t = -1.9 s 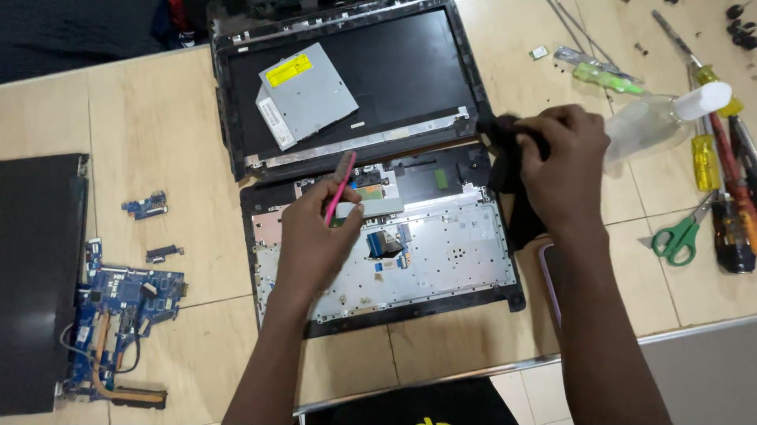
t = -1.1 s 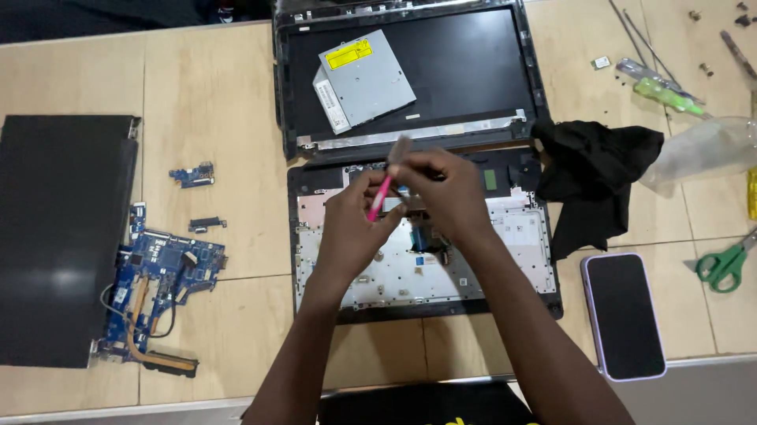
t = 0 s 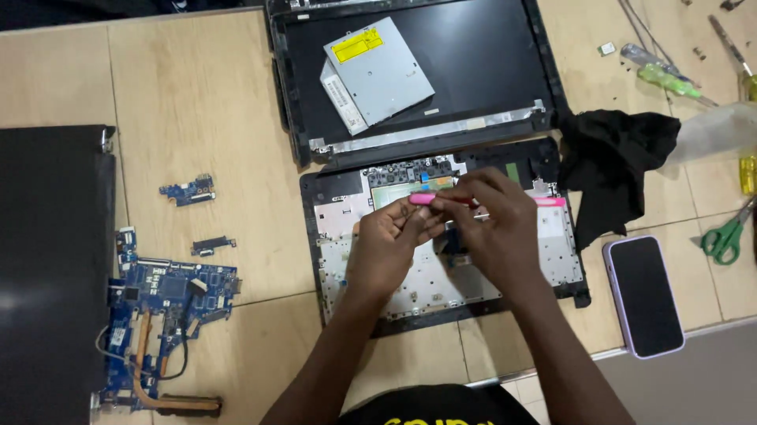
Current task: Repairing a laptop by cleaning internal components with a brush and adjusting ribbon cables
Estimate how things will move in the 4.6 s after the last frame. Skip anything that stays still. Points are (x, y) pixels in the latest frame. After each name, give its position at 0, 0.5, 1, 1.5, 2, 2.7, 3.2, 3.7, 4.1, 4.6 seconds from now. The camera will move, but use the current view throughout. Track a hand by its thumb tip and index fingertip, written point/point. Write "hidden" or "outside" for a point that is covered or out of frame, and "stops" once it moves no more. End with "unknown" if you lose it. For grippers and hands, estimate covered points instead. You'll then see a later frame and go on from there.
pink toothbrush: (485, 201) (484, 200) (490, 199) (506, 202) (513, 205) (491, 202) (492, 203) (500, 202) (493, 204) (506, 207)
right hand: (434, 200)/(440, 197) (437, 204)/(439, 198) (440, 200)/(441, 197) (460, 200)/(460, 197) (468, 199)/(468, 196) (443, 202)/(446, 199) (440, 205)/(445, 201) (450, 199)/(455, 197) (443, 202)/(448, 197) (455, 202)/(460, 201)

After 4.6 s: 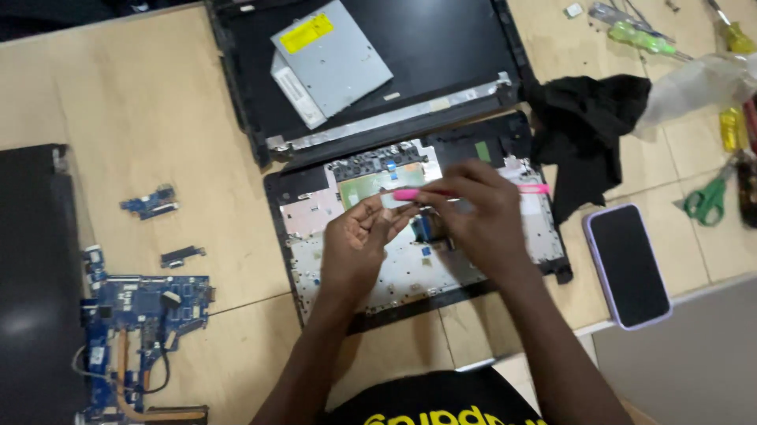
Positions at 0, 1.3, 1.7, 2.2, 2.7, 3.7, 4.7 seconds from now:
pink toothbrush: (470, 192) (467, 196) (454, 200) (452, 196) (486, 190) (569, 168) (544, 165)
white ribbon cable with blue ends: (402, 199) (402, 199) (396, 203) (402, 201) (445, 195) (499, 165) (492, 169)
left hand: (387, 214)/(397, 196) (387, 218)/(399, 196) (389, 219)/(398, 194) (393, 214)/(404, 192) (450, 179)/(460, 158) (511, 162)/(517, 160) (485, 172)/(486, 159)
right hand: (418, 191)/(423, 190) (418, 201)/(424, 194) (405, 205)/(408, 198) (407, 198)/(409, 191) (444, 205)/(458, 159) (534, 163)/(530, 165) (526, 175)/(538, 165)

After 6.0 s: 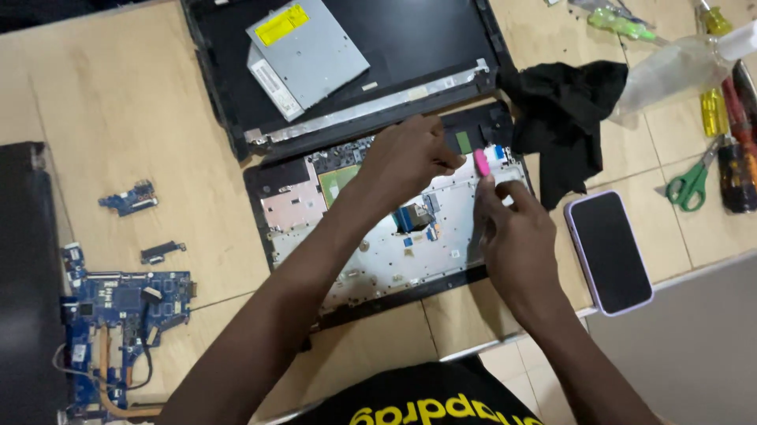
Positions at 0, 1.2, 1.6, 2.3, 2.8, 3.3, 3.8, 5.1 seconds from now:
pink toothbrush: (487, 187) (493, 184) (463, 190) (449, 180) (463, 175) (452, 183) (468, 186) (445, 162)
white ribbon cable with blue ends: (466, 168) (462, 174) (442, 179) (426, 176) (427, 177) (424, 177) (420, 178) (416, 185)
left hand: (459, 174)/(459, 171) (442, 167)/(449, 170) (349, 201)/(342, 183) (374, 204)/(373, 187) (376, 207)/(370, 190) (377, 208)/(371, 189) (373, 205)/(369, 185) (339, 218)/(373, 177)
right hand: (490, 215)/(476, 188) (503, 214)/(487, 188) (471, 193)/(459, 186) (423, 185)/(415, 190) (441, 182)/(441, 195) (434, 188)/(428, 197) (447, 188)/(438, 193) (424, 166)/(423, 155)

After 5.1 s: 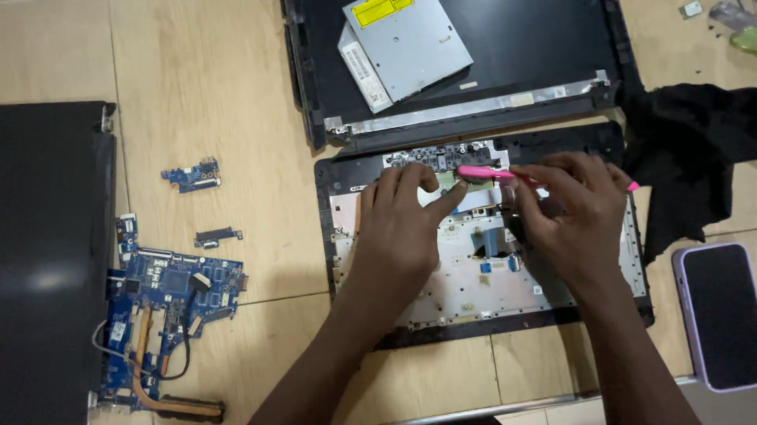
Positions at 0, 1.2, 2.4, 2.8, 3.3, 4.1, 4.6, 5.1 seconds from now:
pink toothbrush: (544, 179) (560, 183) (550, 171) (545, 171) (544, 177) (539, 177) (535, 180) (583, 221)
left hand: (412, 227)/(461, 185) (455, 179)/(460, 169) (437, 187)/(463, 171) (436, 184)/(464, 170) (429, 189)/(464, 173) (432, 185)/(460, 169) (434, 180)/(460, 169) (460, 171)/(459, 164)
right hand: (516, 180)/(517, 168) (530, 177)/(540, 166) (512, 180)/(516, 173) (508, 179)/(517, 167) (506, 181)/(513, 177) (496, 185)/(504, 182) (496, 188)/(501, 184) (576, 224)/(575, 211)

